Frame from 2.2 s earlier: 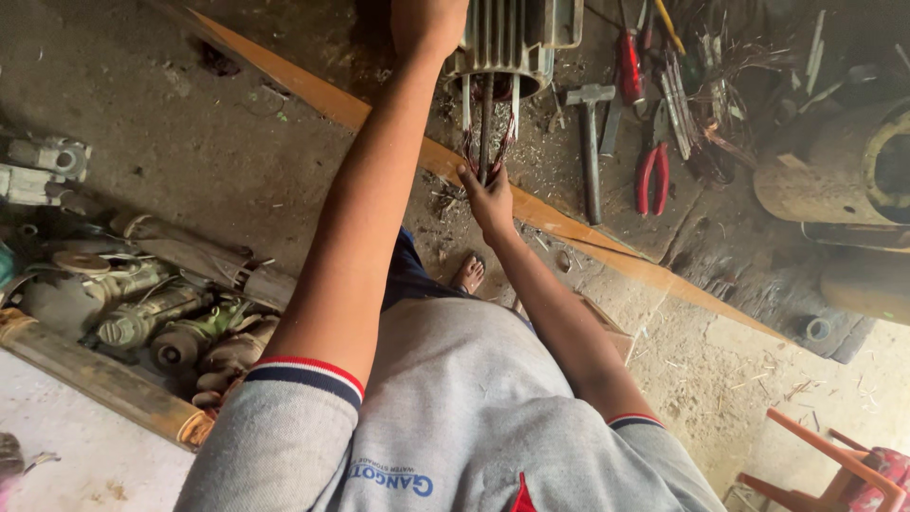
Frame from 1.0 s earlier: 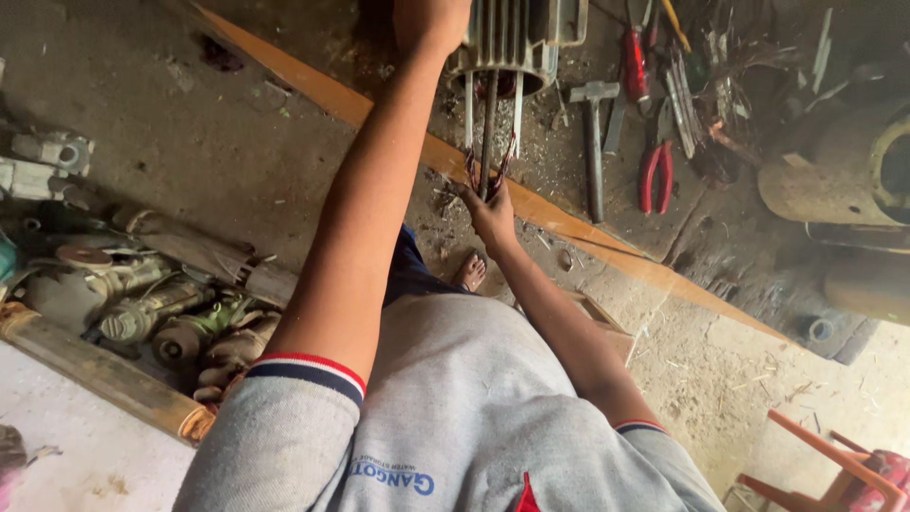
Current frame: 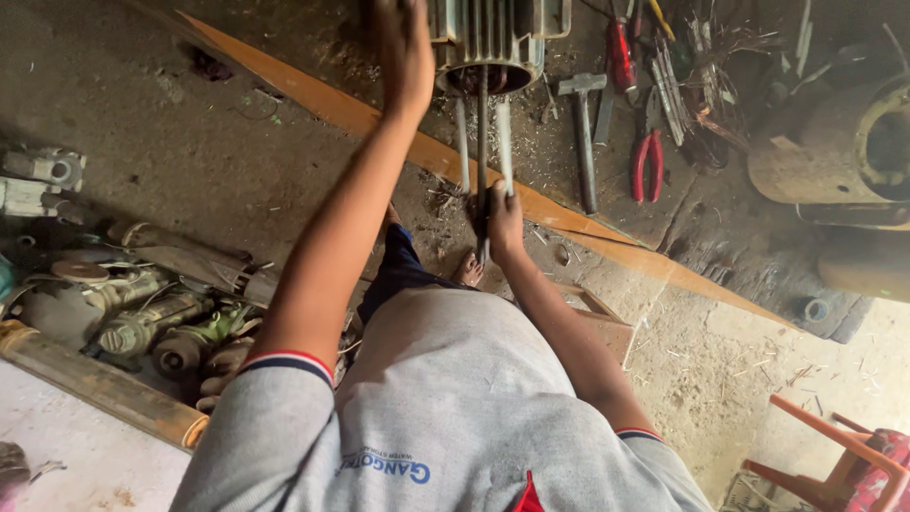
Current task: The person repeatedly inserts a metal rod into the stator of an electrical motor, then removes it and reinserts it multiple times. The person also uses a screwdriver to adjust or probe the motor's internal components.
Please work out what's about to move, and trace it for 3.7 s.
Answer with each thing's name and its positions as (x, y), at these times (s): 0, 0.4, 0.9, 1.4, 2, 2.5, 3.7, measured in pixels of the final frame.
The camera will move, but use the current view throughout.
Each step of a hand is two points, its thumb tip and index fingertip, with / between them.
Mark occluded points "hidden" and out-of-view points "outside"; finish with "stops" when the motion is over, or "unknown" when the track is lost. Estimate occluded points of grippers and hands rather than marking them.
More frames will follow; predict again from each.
finned motor housing: (491, 31) (491, 31) (491, 31) (491, 31) (491, 31) (491, 31) outside
copper coil with white sleeves: (486, 185) (490, 200) (573, 289) (467, 213) (301, 41) outside outside
red-handled screwdriver: (620, 48) (620, 48) (620, 48) (620, 48) (620, 48) (620, 48) (549, 81)
left hand: (414, 14)/outside (479, 212)/(483, 206) (482, 260)/(480, 258) (459, 250)/(474, 229) (296, 65)/(287, 57) (423, 101)/(414, 57) (489, 79)/outside
right hand: (496, 185)/(488, 192) (497, 205)/(491, 204) (588, 296)/(598, 287) (483, 256)/(480, 231) (496, 235)/(503, 221) (508, 214)/(520, 202) (509, 109)/(533, 90)

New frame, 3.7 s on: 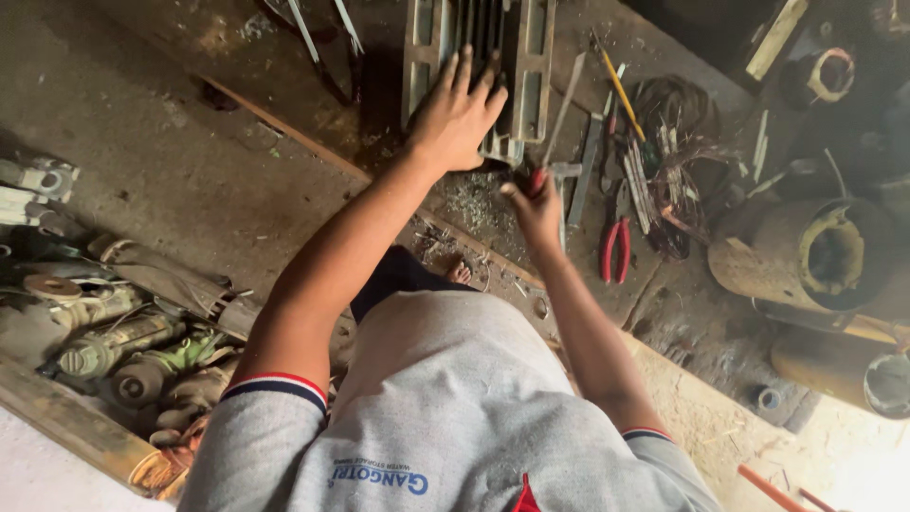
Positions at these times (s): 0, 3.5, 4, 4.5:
red-handled screwdriver: (543, 168) (479, 160) (452, 173) (488, 209)
right hand: (505, 186)/(528, 171) (479, 162)/(469, 146) (445, 190)/(440, 162) (488, 229)/(474, 207)

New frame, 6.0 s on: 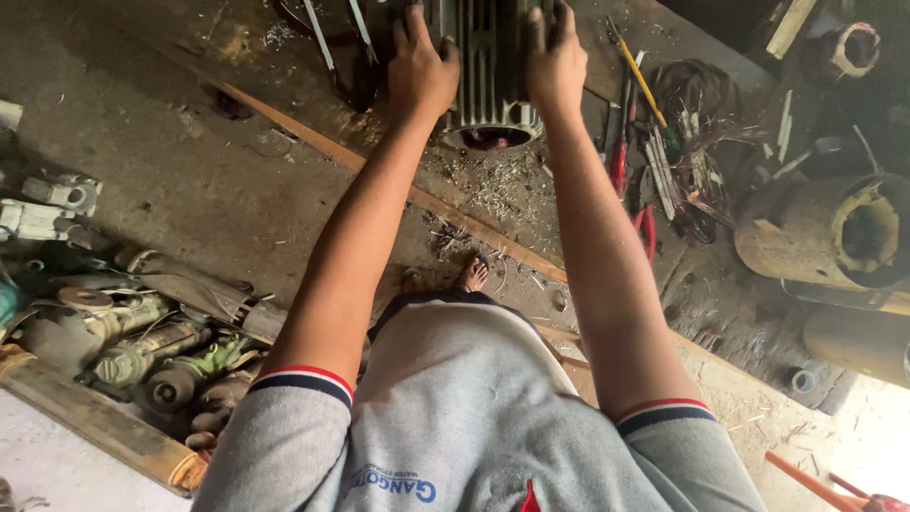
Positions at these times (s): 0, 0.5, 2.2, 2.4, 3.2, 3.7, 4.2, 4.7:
finned motor housing: (491, 68) (494, 71) hidden (495, 79) (502, 80) (508, 63) (511, 55) (509, 63)
left hand: (448, 37)/outside (451, 22)/(424, 9) unknown
right hand: (536, 12)/outside (552, 21)/(557, 25) unknown

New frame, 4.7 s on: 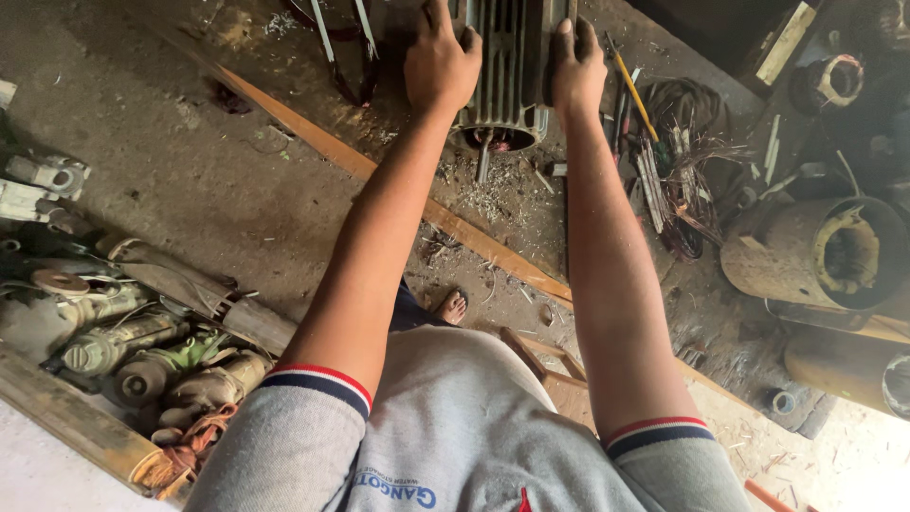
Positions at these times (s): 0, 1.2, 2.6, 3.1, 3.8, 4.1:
left hand: (470, 25)/outside (473, 27)/(447, 14) (474, 23)/(451, 27) (476, 20)/(454, 37) (463, 28)/(441, 13) (519, 80)/(516, 20)
right hand: (569, 23)/(579, 17) (568, 24)/(583, 17) (565, 25)/(572, 20) (567, 27)/(574, 24) (609, 130)/(639, 119) (573, 175)/(620, 149)

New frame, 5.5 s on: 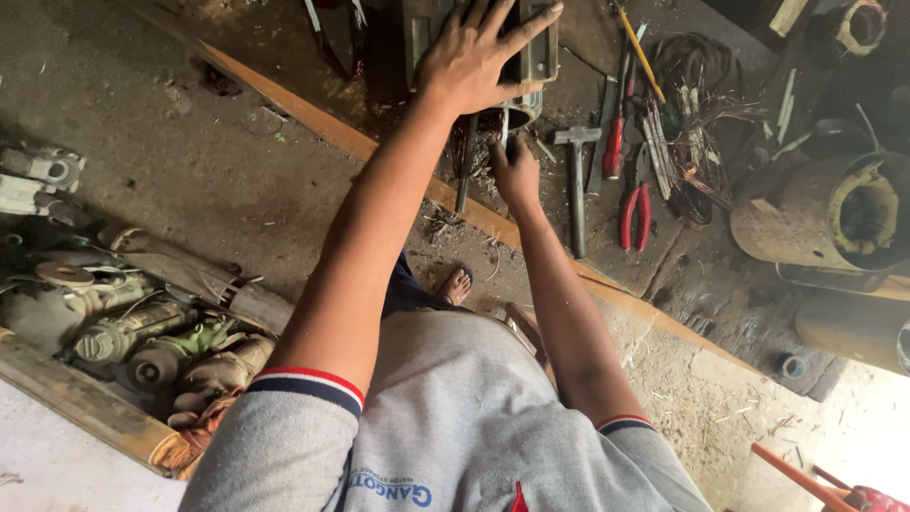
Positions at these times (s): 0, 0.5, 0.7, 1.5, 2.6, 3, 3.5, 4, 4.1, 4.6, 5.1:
copper coil with white sleeves: (491, 149) (486, 151) (488, 150) (489, 148) (488, 151) (487, 154) (481, 175) (472, 206) (472, 206) (472, 206) (474, 214)
left hand: (537, 90)/(549, 14) (532, 91)/(548, 14) (531, 89)/(545, 14) (532, 94)/(551, 13) (530, 92)/(543, 15) (528, 91)/(541, 14) (529, 94)/(538, 14) (529, 89)/(535, 10) (528, 90)/(533, 11) (529, 91)/(530, 10) (532, 95)/(536, 17)
right hand: (494, 139)/(500, 144) (492, 140)/(500, 153) (494, 141)/(500, 153) (495, 144)/(499, 152) (497, 142)/(500, 155) (497, 146)/(505, 148) (512, 172)/(521, 169) (524, 177)/(569, 169) (522, 187)/(577, 179) (500, 184)/(520, 146) (481, 224)/(494, 217)

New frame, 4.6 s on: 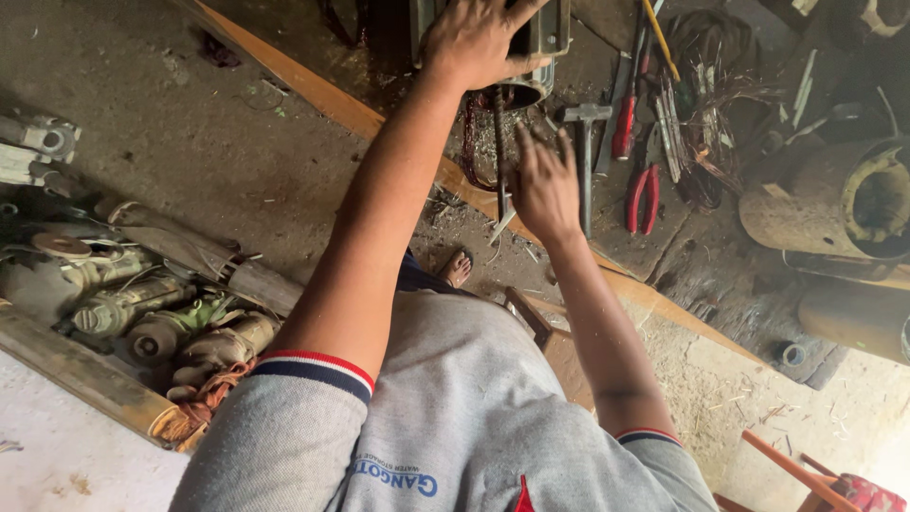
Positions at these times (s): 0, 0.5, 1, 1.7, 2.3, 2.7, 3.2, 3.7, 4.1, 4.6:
copper coil with white sleeves: (483, 182) (483, 189) (494, 167) (496, 183) (492, 171) (492, 155) (497, 79) (505, 103) (504, 114) (489, 112)
left hand: (539, 69)/outside (543, 73)/outside (500, 167)/(473, 169) (479, 125)/(465, 120) (477, 131)/(466, 116) (474, 126)/(470, 128) (485, 118)/(490, 112) (487, 101)/(477, 137) (487, 107)/(479, 126) (488, 107)/(469, 113)
right hand: (507, 165)/(529, 126) (487, 206)/(500, 199) (502, 210)/(499, 198) (501, 204)/(503, 186) (498, 194)/(496, 181) (491, 181)/(491, 165) (508, 106)/(520, 95) (520, 113)/(513, 127) (500, 166)/(522, 154) (492, 166)/(485, 170)

